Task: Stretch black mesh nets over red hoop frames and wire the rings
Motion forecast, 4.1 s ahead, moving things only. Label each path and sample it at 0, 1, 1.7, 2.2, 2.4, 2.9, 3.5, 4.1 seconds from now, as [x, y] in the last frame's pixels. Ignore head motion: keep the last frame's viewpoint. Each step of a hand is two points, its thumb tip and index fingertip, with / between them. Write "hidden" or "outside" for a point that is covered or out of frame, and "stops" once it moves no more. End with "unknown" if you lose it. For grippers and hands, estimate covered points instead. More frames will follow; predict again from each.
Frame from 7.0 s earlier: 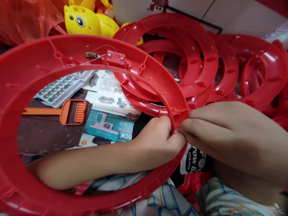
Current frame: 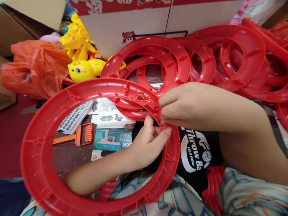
red plastic hoop frame: [100, 147] [103, 148] [98, 151] [104, 151] [103, 150] [101, 150] stops
left hand: [172, 128]/[163, 124] [171, 122]/[165, 122] [161, 118]/[152, 116] [164, 119]/[157, 115] [165, 121]/[157, 117] [165, 120]/[157, 116] [167, 117]/[159, 110] [166, 116]/[157, 110]
right hand: [162, 112]/[174, 121] [157, 104]/[160, 112] [161, 109]/[163, 115] [155, 114]/[157, 119] [156, 109]/[160, 116] [162, 110]/[166, 117] [168, 102]/[167, 108] [167, 114]/[168, 118]

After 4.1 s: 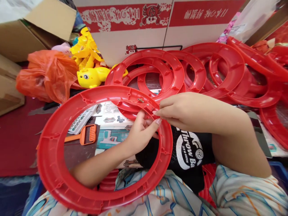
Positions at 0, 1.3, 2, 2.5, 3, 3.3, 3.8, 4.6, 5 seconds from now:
red plastic hoop frame: [105, 149] [136, 130] [172, 124] [178, 124] [178, 124] [178, 124] [178, 124] [177, 120] [175, 115]
black mesh net with white logo: hidden [220, 160] [239, 141] [220, 156] [216, 198] outside hidden [178, 121] [171, 110]
left hand: [162, 117]/[155, 112] [221, 111]/[207, 109] [144, 113]/[138, 105] [229, 194]/[240, 144] unknown
right hand: [163, 115]/[164, 119] [230, 137]/[212, 136] [266, 128]/[256, 127] [279, 195]/[260, 165] [230, 201]/[233, 194] unknown

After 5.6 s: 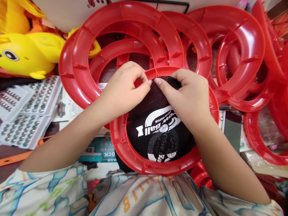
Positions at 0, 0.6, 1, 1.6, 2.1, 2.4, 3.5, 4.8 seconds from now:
red plastic hoop frame: [163, 121] [162, 122] [160, 123] [161, 124] [161, 127] [164, 128] [160, 129] [160, 130]
black mesh net with white logo: [158, 117] [156, 118] [157, 118] [157, 120] [160, 123] [162, 126] [164, 126] [165, 125]
left hand: [148, 80]/[145, 85] [144, 81]/[142, 85] [144, 81]/[146, 84] [156, 76]/[156, 82] [158, 81]/[158, 85] [157, 83]/[158, 86] [163, 89]/[171, 84] [162, 94]/[171, 85]
right hand: [156, 78]/[169, 90] [156, 77]/[168, 91] [168, 79]/[169, 83] [168, 76]/[169, 83] [169, 84]/[170, 87] [171, 87]/[172, 89] [182, 82]/[182, 90] [192, 88]/[192, 97]

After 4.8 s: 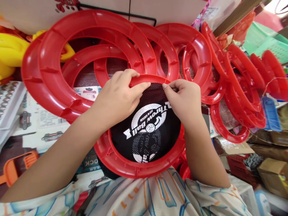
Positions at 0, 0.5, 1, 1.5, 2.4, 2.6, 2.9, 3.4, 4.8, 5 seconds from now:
black mesh net with white logo: [146, 120] [147, 120] [147, 120] [146, 121] [138, 122] [139, 120] [138, 117] [139, 116] [143, 116] [142, 114]
left hand: [139, 91]/[147, 83] [140, 94]/[149, 86] [140, 94]/[149, 86] [140, 95]/[150, 86] [110, 97]/[105, 83] [126, 85]/[128, 76] [144, 84]/[142, 85] [142, 77]/[140, 81] [149, 86]/[152, 88] [150, 87]/[155, 90]
right hand: [165, 85]/[166, 93] [167, 85]/[165, 91] [167, 90]/[163, 90] [169, 94]/[165, 92] [152, 99]/[155, 99] [152, 92]/[153, 96] [156, 85]/[151, 79] [154, 85]/[145, 83] [164, 86]/[162, 80] [163, 84]/[161, 77]

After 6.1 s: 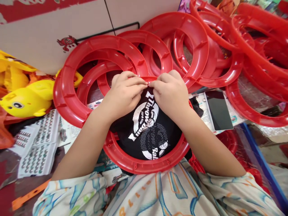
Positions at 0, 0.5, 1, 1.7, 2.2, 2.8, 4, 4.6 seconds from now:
red plastic hoop frame: [147, 125] [145, 125] [145, 126] [151, 123] [151, 122] [150, 123] [143, 128] [141, 127]
black mesh net with white logo: [142, 114] [138, 115] [137, 116] [140, 112] [140, 110] [139, 111] [131, 117] [132, 118]
left hand: [143, 90]/[151, 88] [133, 89]/[137, 83] [127, 94]/[128, 81] [141, 85]/[140, 85] [139, 82]/[138, 84] [140, 81]/[136, 86] [130, 90]/[132, 89] [135, 88]/[133, 93]
right hand: [154, 83]/[151, 88] [162, 111]/[162, 110] [153, 99]/[154, 95] [155, 87]/[148, 87] [153, 86]/[145, 88] [153, 86]/[146, 89] [146, 88]/[139, 89] [145, 94]/[144, 95]

